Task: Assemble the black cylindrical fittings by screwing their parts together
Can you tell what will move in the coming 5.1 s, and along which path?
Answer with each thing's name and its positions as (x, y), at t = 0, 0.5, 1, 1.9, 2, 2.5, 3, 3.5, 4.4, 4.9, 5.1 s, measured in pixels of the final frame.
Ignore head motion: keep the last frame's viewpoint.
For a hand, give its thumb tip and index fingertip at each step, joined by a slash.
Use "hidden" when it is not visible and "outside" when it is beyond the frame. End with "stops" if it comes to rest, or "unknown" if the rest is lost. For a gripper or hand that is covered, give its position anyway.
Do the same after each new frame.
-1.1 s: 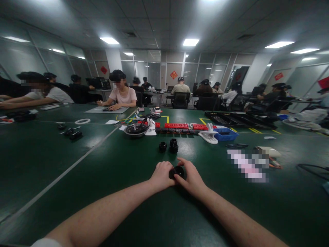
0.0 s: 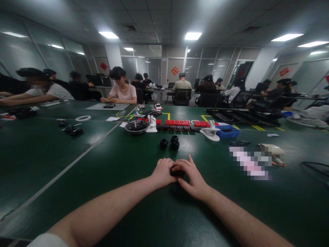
right hand: (180, 180)/(173, 171) (184, 175)/(180, 174) (186, 166)/(187, 169) (178, 171)/(179, 165) (179, 172)/(178, 164) (178, 175)/(174, 160) (177, 179)/(171, 162) (180, 180)/(173, 172) (182, 171)/(179, 165) (186, 163)/(186, 163) (186, 164)/(186, 166)

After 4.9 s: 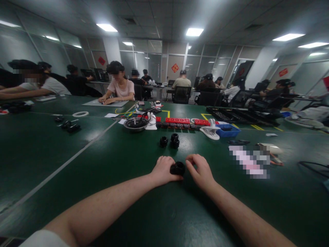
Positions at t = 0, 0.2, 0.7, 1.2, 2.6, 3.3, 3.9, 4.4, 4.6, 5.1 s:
right hand: (187, 161)/(186, 162) (186, 162)/(186, 164) (179, 171)/(182, 163) (181, 170)/(178, 161) (176, 179)/(173, 169) (183, 167)/(180, 156) (181, 165)/(183, 160) (178, 169)/(180, 163) (179, 169)/(179, 163) (178, 170)/(176, 157)

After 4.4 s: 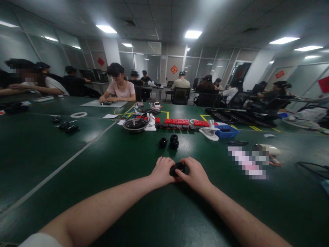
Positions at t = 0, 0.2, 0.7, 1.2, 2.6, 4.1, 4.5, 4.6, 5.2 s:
right hand: (178, 170)/(179, 165) (179, 171)/(178, 164) (178, 172)/(175, 158) (173, 177)/(171, 160) (177, 182)/(173, 169) (182, 167)/(180, 161) (183, 166)/(183, 158) (181, 168)/(182, 159) (177, 172)/(180, 159)

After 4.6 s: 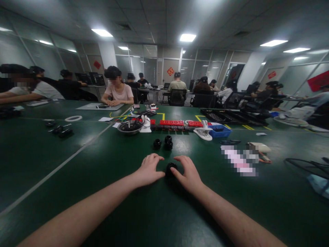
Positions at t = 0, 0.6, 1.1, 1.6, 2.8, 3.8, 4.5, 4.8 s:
left hand: (165, 169)/(164, 157) (172, 177)/(167, 168) (172, 178)/(167, 169) (170, 176)/(168, 168) (172, 178)/(169, 169) stops
right hand: (173, 168)/(174, 159) (170, 172)/(172, 159) (171, 171)/(171, 159) (167, 174)/(167, 161) (172, 173)/(167, 173) (177, 166)/(175, 161) (173, 166)/(175, 160) (168, 171)/(173, 163)

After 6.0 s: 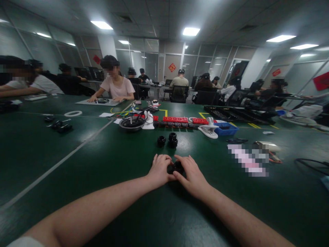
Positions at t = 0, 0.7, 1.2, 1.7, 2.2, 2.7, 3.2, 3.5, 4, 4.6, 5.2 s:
right hand: (175, 172)/(174, 157) (171, 179)/(169, 158) (174, 179)/(171, 161) (180, 170)/(178, 167) (183, 165)/(181, 162) (186, 165)/(182, 160) (186, 163)/(184, 158) (176, 172)/(180, 159) (178, 170)/(179, 158) (177, 173)/(174, 158) (172, 180)/(167, 163)

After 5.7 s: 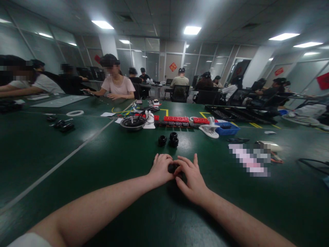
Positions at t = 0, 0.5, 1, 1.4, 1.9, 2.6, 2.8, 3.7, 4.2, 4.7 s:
right hand: (179, 178)/(172, 165) (184, 168)/(181, 158) (180, 169)/(181, 156) (181, 169)/(181, 155) (180, 169)/(181, 155) (179, 169)/(179, 162) (179, 170)/(179, 162) (177, 171)/(180, 155) (179, 170)/(180, 155) (177, 173)/(175, 156)

